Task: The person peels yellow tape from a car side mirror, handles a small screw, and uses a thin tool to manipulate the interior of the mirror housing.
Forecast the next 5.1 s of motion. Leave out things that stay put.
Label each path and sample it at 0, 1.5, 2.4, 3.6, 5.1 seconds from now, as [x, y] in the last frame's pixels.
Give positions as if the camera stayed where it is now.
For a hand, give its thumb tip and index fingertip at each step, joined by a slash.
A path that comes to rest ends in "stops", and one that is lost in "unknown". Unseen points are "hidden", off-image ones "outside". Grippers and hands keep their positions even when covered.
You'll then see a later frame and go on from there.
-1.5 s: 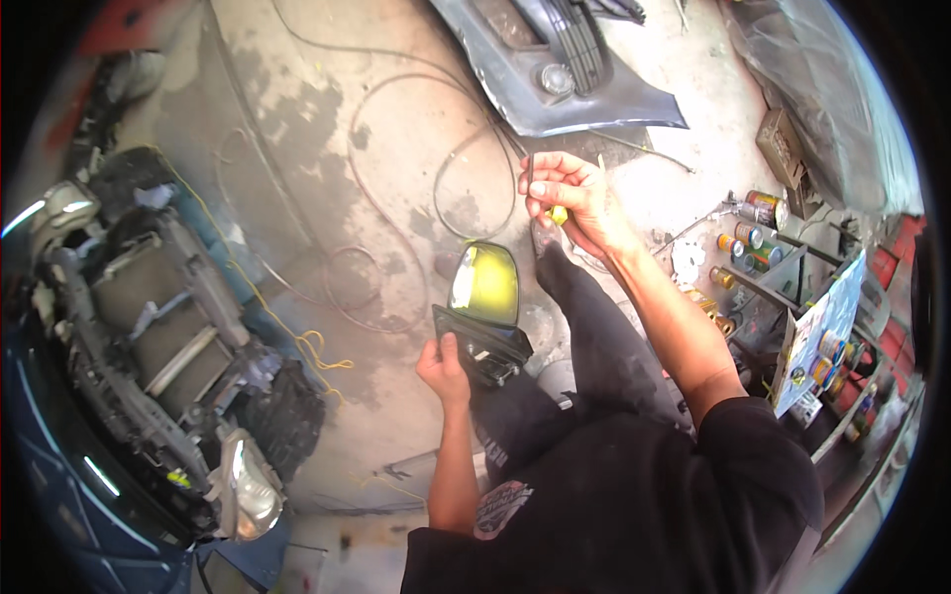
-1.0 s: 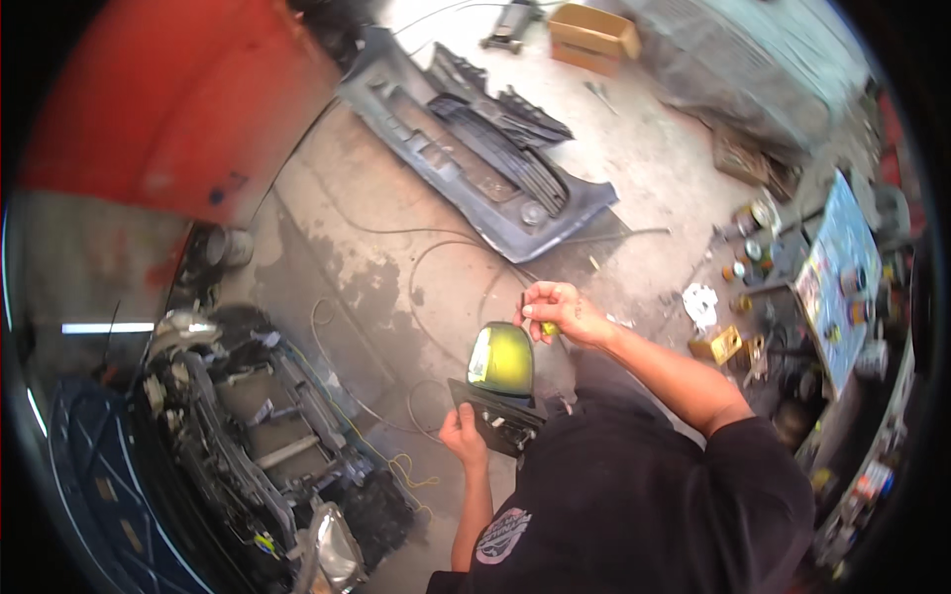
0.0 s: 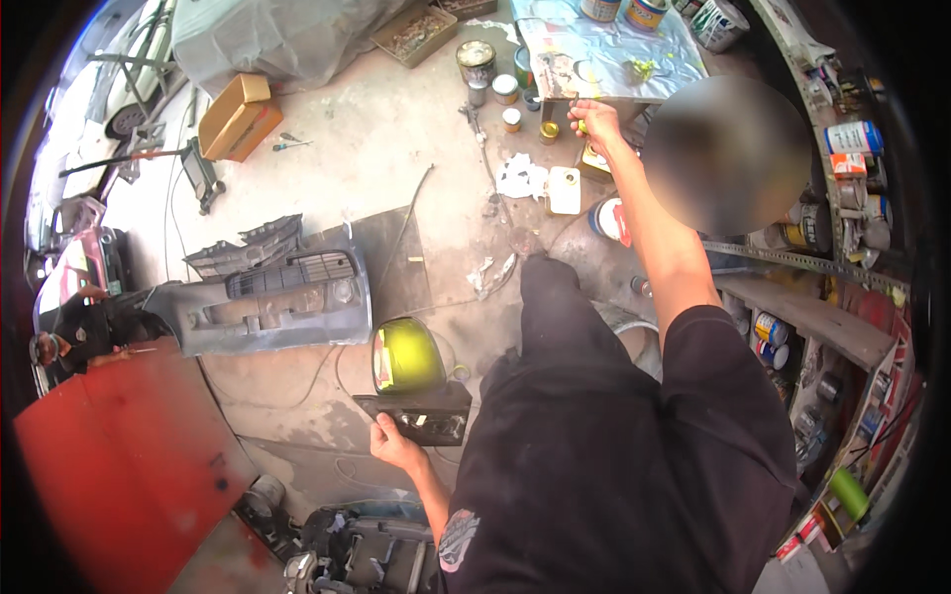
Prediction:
car side mirror: [412, 383] [422, 340] [416, 439] [432, 442] [425, 450]
yellow masking tape strips: [409, 355] [419, 307] [397, 403] [416, 412] [409, 422]
left hand: [378, 413]/[397, 432] [382, 382]/[404, 398] [418, 483]/[418, 473] [474, 454]/[464, 472] [469, 470]/[456, 480]
right hand: [570, 108]/[569, 105] [566, 160]/[556, 153] [412, 446]/[432, 439] [447, 428]/[451, 426] [436, 447]/[446, 446]

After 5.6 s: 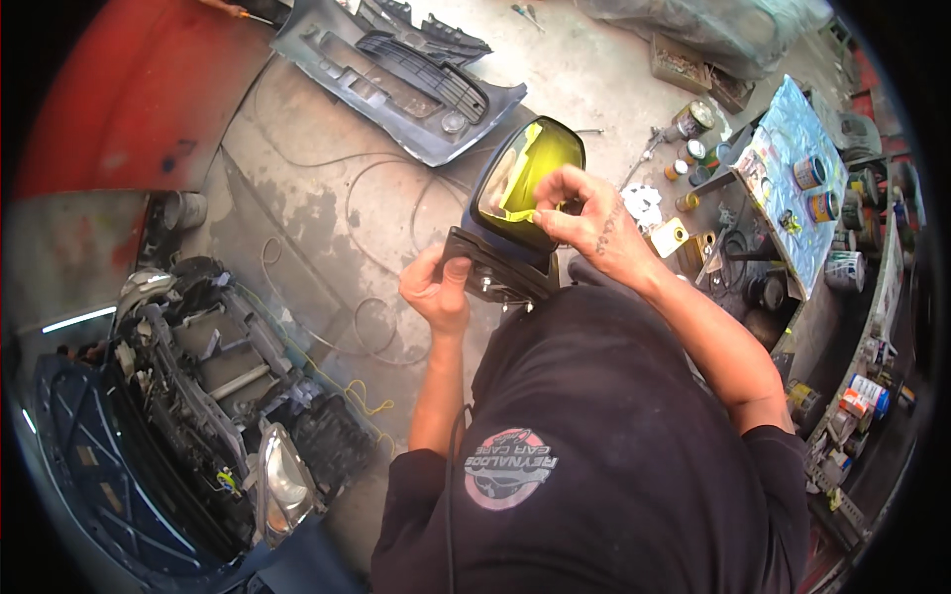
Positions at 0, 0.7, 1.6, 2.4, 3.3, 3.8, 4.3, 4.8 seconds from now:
car side mirror: [517, 215] [519, 219] [513, 212] [508, 233] [493, 222] [494, 227] [490, 240] [488, 242]
yellow masking tape strips: [538, 169] [558, 150] [550, 149] [549, 160] [518, 182] [530, 180] [516, 199] [521, 193]
left hand: [465, 255]/[460, 251] [481, 258]/[470, 252] [480, 262]/[464, 259] [451, 256]/[454, 255] [422, 243]/[440, 252] [417, 234]/[441, 242] [423, 245]/[437, 274] [426, 244]/[435, 275]
right hand: [549, 216]/[546, 222] [506, 216]/[515, 205] [510, 218]/[509, 206] [508, 224]/[510, 215] [556, 229]/[556, 223] [587, 179]/[580, 179] [559, 222]/[559, 203] [569, 204]/[572, 199]

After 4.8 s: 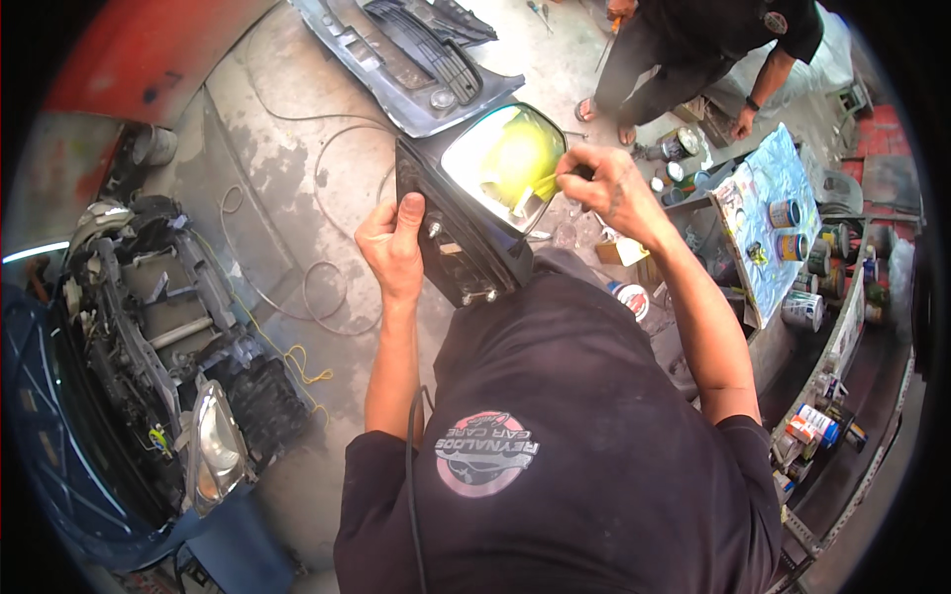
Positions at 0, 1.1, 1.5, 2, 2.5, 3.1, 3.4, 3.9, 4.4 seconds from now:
car side mirror: [478, 203] [484, 183] [488, 187] [491, 222] [475, 196] [486, 216] [469, 230] [471, 222] [473, 214]
yellow masking tape strips: [519, 163] [520, 145] [523, 147] [522, 182] [502, 143] [545, 158] [649, 87] [499, 148] [502, 150]
left hand: [416, 193]/[415, 229] [416, 175]/[420, 207] [432, 173]/[427, 209] [440, 196]/[421, 233] [429, 190]/[425, 223] [436, 203]/[417, 240] [417, 212]/[400, 250] unknown
right hand: [565, 182]/[567, 179] [550, 138]/[550, 127] [525, 164]/[528, 154] [643, 73]/[631, 78] [504, 188]/[513, 166] [576, 140]/[573, 139] [657, 75]/[652, 73] [494, 183]/[495, 172] [494, 195]/[504, 188]

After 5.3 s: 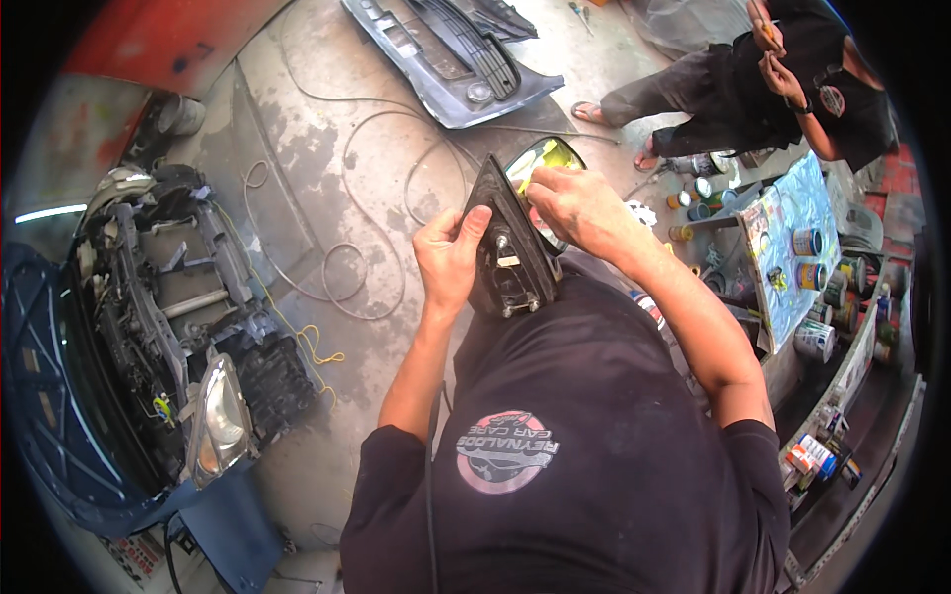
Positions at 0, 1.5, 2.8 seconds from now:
car side mirror: [520, 226] [491, 242] [500, 224]
yellow masking tape strips: [547, 159] [678, 126] [540, 171]
left hand: [486, 207]/[466, 243] [447, 224]/[439, 258] [453, 214]/[437, 252]
right hand: [535, 209]/[539, 198] [696, 110]/[685, 107] [550, 172]/[547, 151]

